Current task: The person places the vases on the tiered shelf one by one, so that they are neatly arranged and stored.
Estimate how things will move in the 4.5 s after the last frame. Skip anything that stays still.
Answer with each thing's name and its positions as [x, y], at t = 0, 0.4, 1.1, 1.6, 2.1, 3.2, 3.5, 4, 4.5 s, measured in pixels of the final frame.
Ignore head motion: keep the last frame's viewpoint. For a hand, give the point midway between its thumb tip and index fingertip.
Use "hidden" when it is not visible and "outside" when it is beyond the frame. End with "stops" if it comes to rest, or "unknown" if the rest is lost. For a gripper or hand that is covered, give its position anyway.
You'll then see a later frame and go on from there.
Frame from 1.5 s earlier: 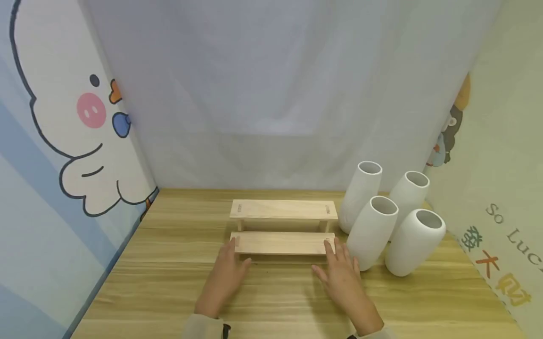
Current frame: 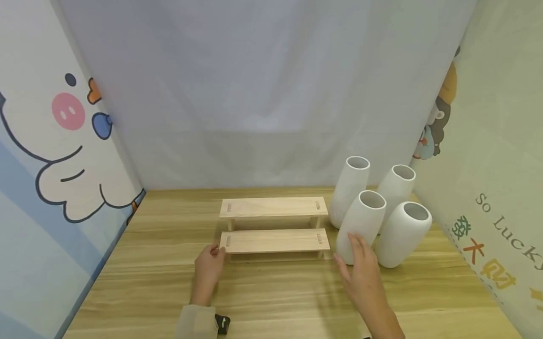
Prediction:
right hand: [336, 240] [351, 235] [359, 226] [360, 220] [360, 217] [359, 214] [359, 214] [359, 211] [359, 206]

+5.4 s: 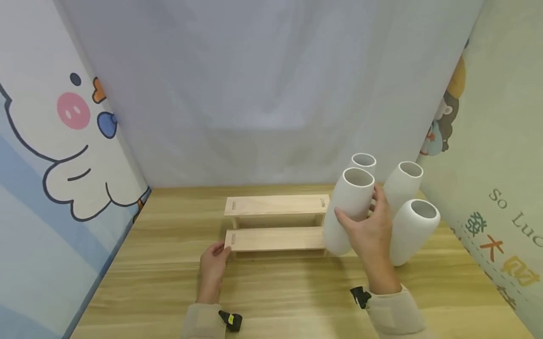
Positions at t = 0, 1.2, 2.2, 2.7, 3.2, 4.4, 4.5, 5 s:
tall white ceramic vase: [349, 211] [304, 207] [273, 206] [261, 206] [253, 206] [244, 209] stops
right hand: [347, 194] [302, 191] [272, 190] [260, 191] [252, 192] [243, 195] stops

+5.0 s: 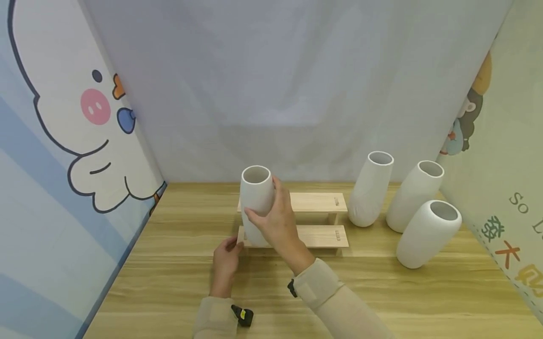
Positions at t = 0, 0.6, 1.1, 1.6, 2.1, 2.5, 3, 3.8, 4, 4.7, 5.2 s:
right hand: [257, 192] [258, 192] [260, 192] [270, 196] [284, 199] [295, 200] [315, 208] [337, 218] [344, 219] [369, 222] [379, 228]

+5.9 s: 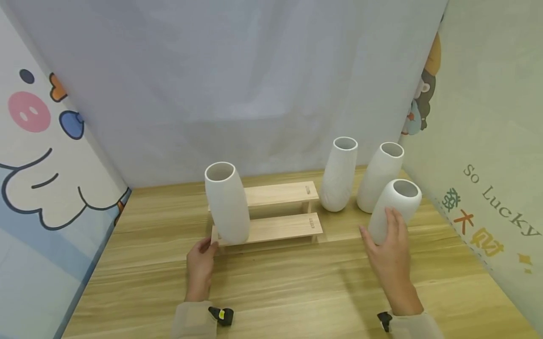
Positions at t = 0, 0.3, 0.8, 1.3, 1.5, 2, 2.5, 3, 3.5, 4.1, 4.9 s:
round-shouldered white ceramic vase: [395, 210] [395, 210] [395, 210] [395, 210] [395, 210] [395, 210] [395, 211] [394, 210] [394, 210] [386, 207] [376, 204]
right hand: [365, 216] [373, 218] [386, 218] [393, 212] [394, 209] [392, 201] [392, 198] [392, 198] [390, 196] [385, 192] [373, 188]

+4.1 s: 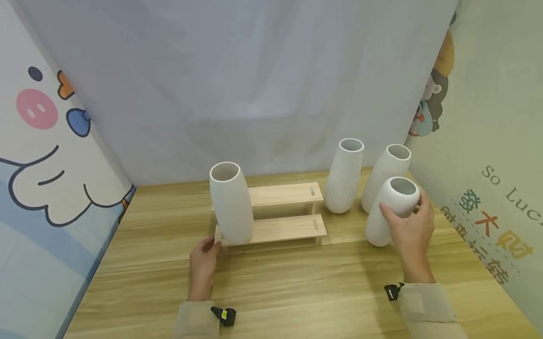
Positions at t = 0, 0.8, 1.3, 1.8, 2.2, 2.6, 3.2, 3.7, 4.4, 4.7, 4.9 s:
round-shouldered white ceramic vase: [392, 211] [382, 207] [375, 204] [366, 203] [357, 201] [349, 198] [337, 197] [330, 196] [316, 198] [312, 198] [312, 198]
right hand: [390, 195] [379, 191] [370, 189] [362, 188] [354, 186] [346, 183] [334, 182] [327, 180] [313, 181] [309, 182] [308, 183]

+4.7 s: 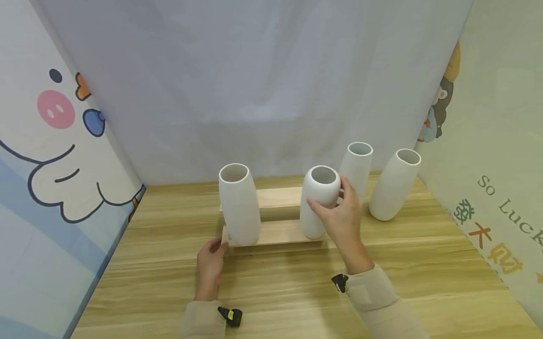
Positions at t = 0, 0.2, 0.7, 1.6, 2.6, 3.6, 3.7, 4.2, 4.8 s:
right hand: [316, 186] [316, 187] [311, 188] [311, 188] [311, 188] [331, 190] [333, 189] [346, 182] [351, 171]

